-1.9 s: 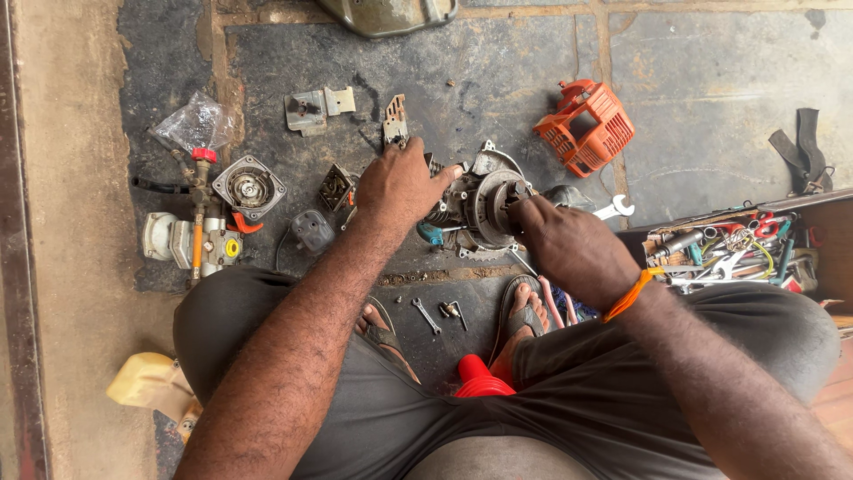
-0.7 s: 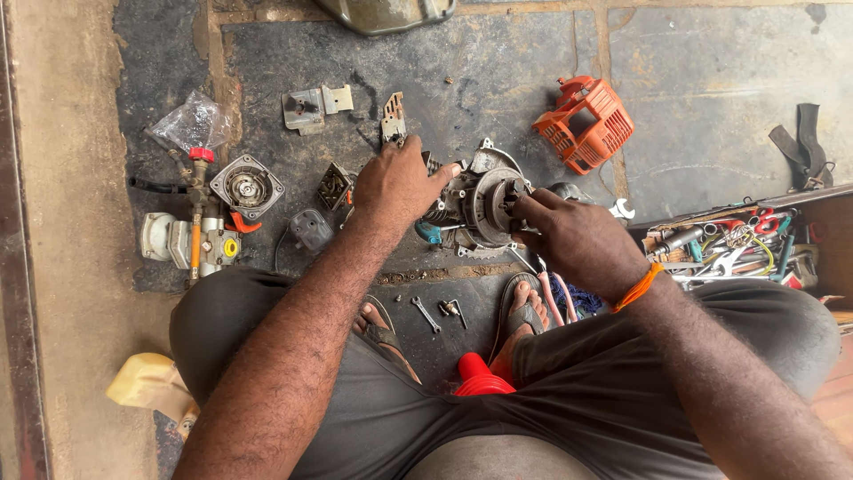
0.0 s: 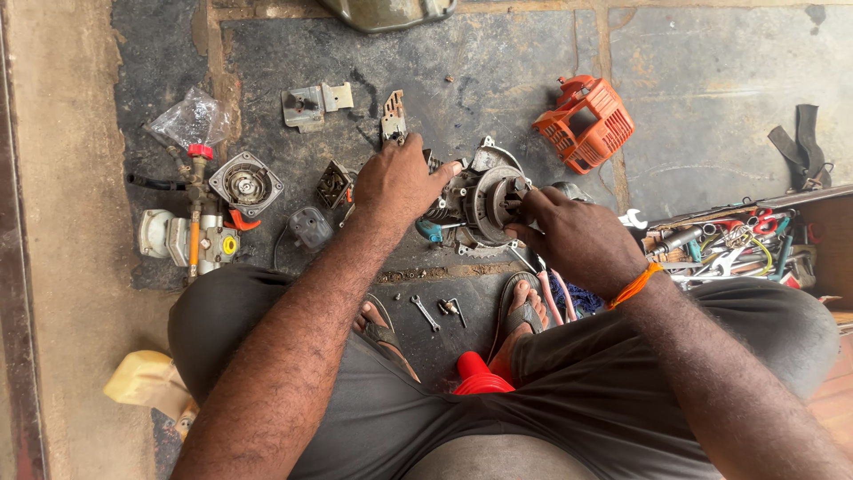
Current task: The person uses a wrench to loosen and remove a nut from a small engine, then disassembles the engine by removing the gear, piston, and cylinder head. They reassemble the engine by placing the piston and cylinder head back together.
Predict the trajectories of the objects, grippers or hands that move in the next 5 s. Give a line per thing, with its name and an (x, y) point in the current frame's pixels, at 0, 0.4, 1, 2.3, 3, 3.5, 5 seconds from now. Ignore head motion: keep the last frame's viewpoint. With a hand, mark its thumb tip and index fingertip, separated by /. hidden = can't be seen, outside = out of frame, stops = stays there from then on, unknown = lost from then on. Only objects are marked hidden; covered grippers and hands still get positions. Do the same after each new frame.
silver open-ended wrench: (616, 219) (604, 205) (601, 207) (608, 210) (570, 245) (554, 260) hidden
left hand: (455, 167)/(410, 139) (453, 168)/(410, 140) (454, 168)/(410, 141) (454, 168)/(409, 140) (454, 158)/(391, 116) (439, 155)/(374, 119) (469, 168)/(400, 117)
right hand: (512, 232)/(532, 215) (517, 239)/(514, 211) (525, 240)/(514, 210) (518, 240)/(516, 208) (559, 164)/(576, 170) (553, 182)/(554, 192) (512, 234)/(526, 219)

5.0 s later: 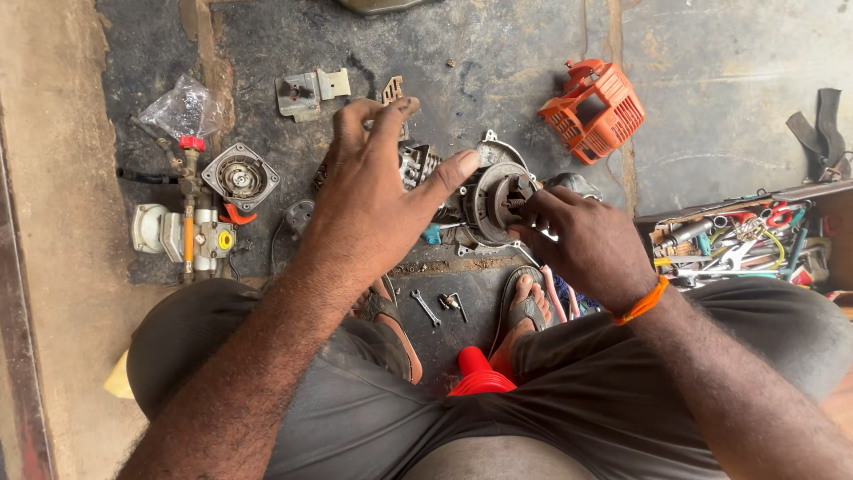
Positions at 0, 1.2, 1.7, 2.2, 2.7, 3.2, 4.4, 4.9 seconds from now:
small engine block with flywheel: (477, 197) (479, 198) (478, 197) (480, 198) (475, 195) (458, 185) (473, 194) (464, 203)
left hand: (469, 167)/(397, 110) (474, 184)/(412, 126) (479, 189)/(419, 131) (482, 199)/(424, 138) (468, 185)/(409, 133) (421, 137)/(373, 130) (426, 175)/(388, 178) (425, 186)/(404, 206)
right hand: (515, 232)/(529, 216) (514, 243)/(531, 221) (518, 195)/(540, 179) (524, 196)/(531, 169) (505, 193)/(518, 171) (512, 168)/(532, 138) (544, 159)/(534, 178) (528, 180)/(524, 186)

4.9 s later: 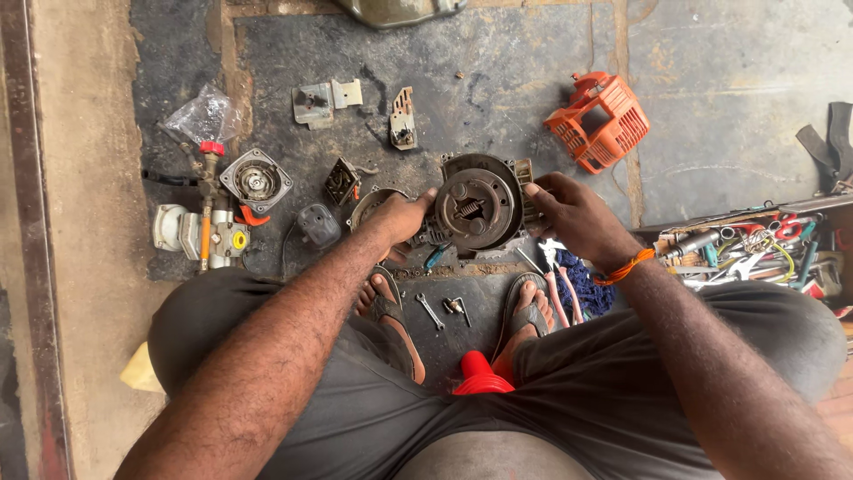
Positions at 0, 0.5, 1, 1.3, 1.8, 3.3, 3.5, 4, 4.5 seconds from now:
small engine block with flywheel: (469, 209) (465, 207) (480, 200) (500, 201) (502, 192) (492, 196) (496, 195) stops
dark clutch bolt: (515, 210) (515, 210) (515, 210) (515, 210) (515, 210) (504, 180) (509, 178) (504, 181) (519, 176)
left hand: (431, 191)/(411, 212) (420, 177)/(396, 198) (432, 176)/(411, 199) (457, 184)/(417, 197) (455, 180)/(410, 179) (458, 194)/(430, 186) (463, 189)/(435, 200) (464, 186)/(425, 187) (471, 186)/(437, 193)
right hand: (531, 187)/(528, 193) (532, 191)/(526, 194) (546, 185)/(542, 186) (564, 187)/(560, 186) (561, 162)/(571, 151) (519, 203)/(531, 177) (527, 208)/(536, 179) (518, 207)/(532, 174) (542, 195)/(536, 170)

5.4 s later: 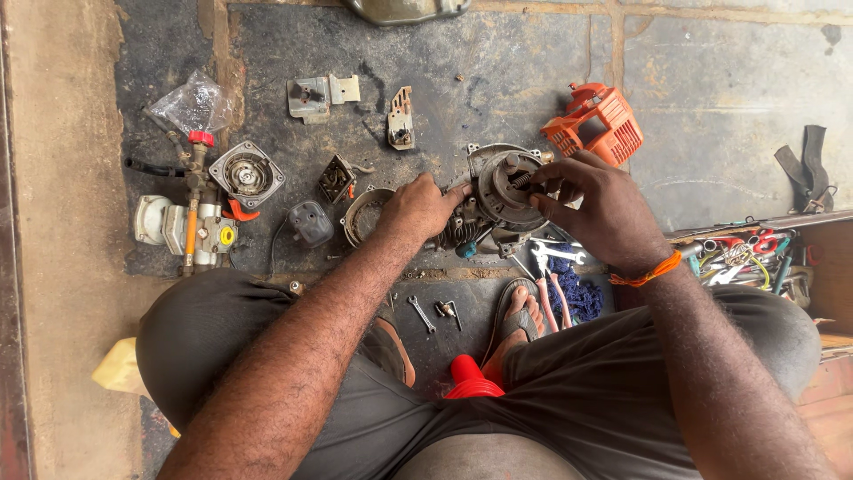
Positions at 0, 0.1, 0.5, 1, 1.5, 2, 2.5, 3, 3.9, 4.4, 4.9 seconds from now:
dark clutch bolt: (536, 189) (536, 189) (538, 186) (563, 177) (572, 175) hidden hidden hidden hidden hidden hidden
right hand: (535, 205)/(536, 183) (536, 204)/(537, 180) (541, 201)/(537, 177) (590, 172)/(571, 166) (593, 164)/(568, 169) (518, 167)/(536, 159) (523, 170)/(505, 143) (523, 168)/(513, 139) (510, 171)/(527, 155) (517, 169)/(503, 146) (511, 173)/(513, 152)

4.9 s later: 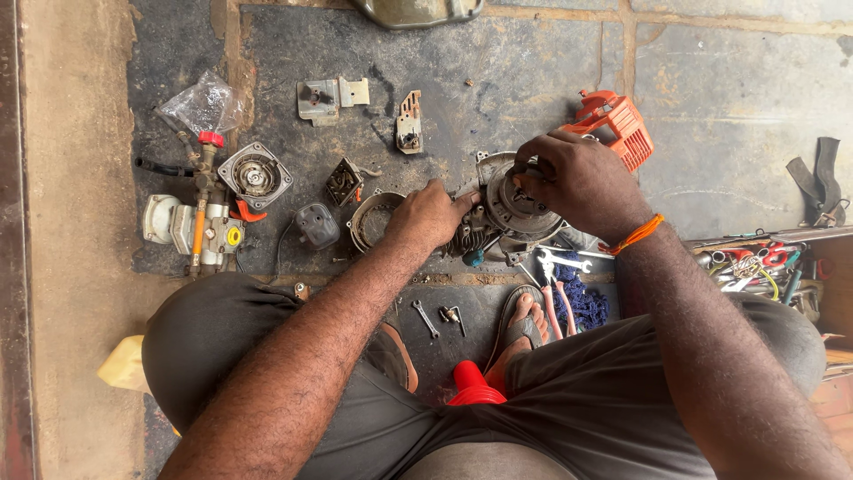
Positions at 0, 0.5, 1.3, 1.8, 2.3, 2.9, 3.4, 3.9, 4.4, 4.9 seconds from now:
small engine block with flywheel: (507, 208) (506, 208) (507, 207) (507, 208) (513, 207) (521, 202) (525, 199) (515, 200) (506, 205) (506, 205)
clutch shoe assembly with spring: (525, 193) (525, 193) (525, 193) (525, 193) (525, 193) (525, 193) (525, 193) (525, 193) (530, 189) (572, 166)
dark clutch bolt: (521, 169) (521, 169) (518, 172) (516, 169) (552, 163) hidden hidden (464, 318) stops
left hand: (474, 198)/(437, 201) (474, 197)/(435, 199) (472, 196)/(435, 194) (473, 197)/(436, 198) (480, 196)/(439, 191) (484, 193)/(452, 191) (490, 189)/(458, 195) (477, 189)/(448, 194) (473, 195)/(445, 197) (471, 196)/(438, 195)
right hand: (520, 181)/(522, 160) (520, 182)/(525, 162) (561, 124)/(554, 147) (514, 177)/(521, 163) (573, 181)/(555, 187) (472, 303)/(469, 302) (466, 310)/(470, 291) (606, 240)/(622, 238) (497, 220)/(540, 147) (576, 160)/(559, 150)

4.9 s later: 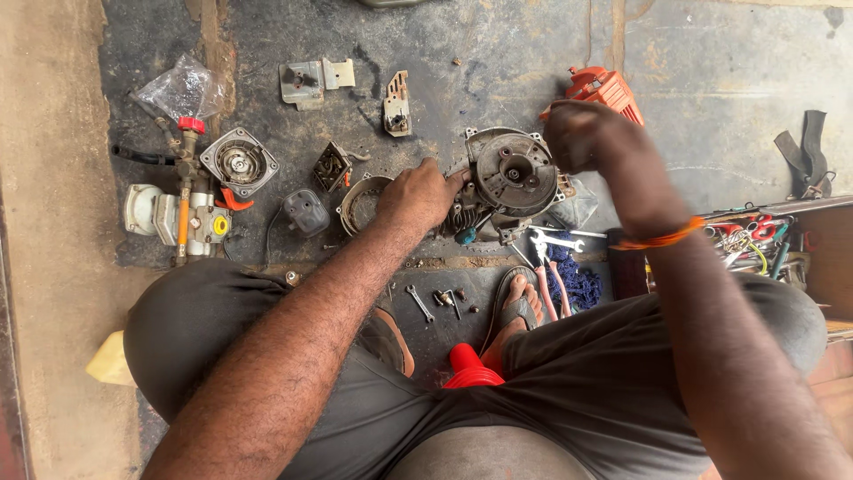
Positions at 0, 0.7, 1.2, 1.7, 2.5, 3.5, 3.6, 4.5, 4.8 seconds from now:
clutch shoe assembly with spring: (565, 137) (593, 163) hidden hidden hidden hidden hidden (487, 271) (487, 271)
round metal clutch backing plate: (516, 172) (516, 172) (513, 170) (517, 170) hidden hidden hidden (486, 269) (486, 269)
left hand: (462, 177)/(429, 178) (454, 177)/(420, 169) (458, 178)/(426, 180) (462, 182)/(438, 187) (468, 177)/(446, 188) (473, 172)/(445, 176) (473, 171)/(444, 176) (458, 174)/(411, 153) (453, 178)/(404, 163)
right hand: (569, 134)/(550, 126) (577, 144)/(574, 139) (523, 193)/(530, 172) (509, 156)/(510, 148) (515, 212)/(521, 195) (474, 271)/(485, 261) (472, 275)/(487, 257) (583, 158)/(577, 163) (553, 167)/(547, 170)

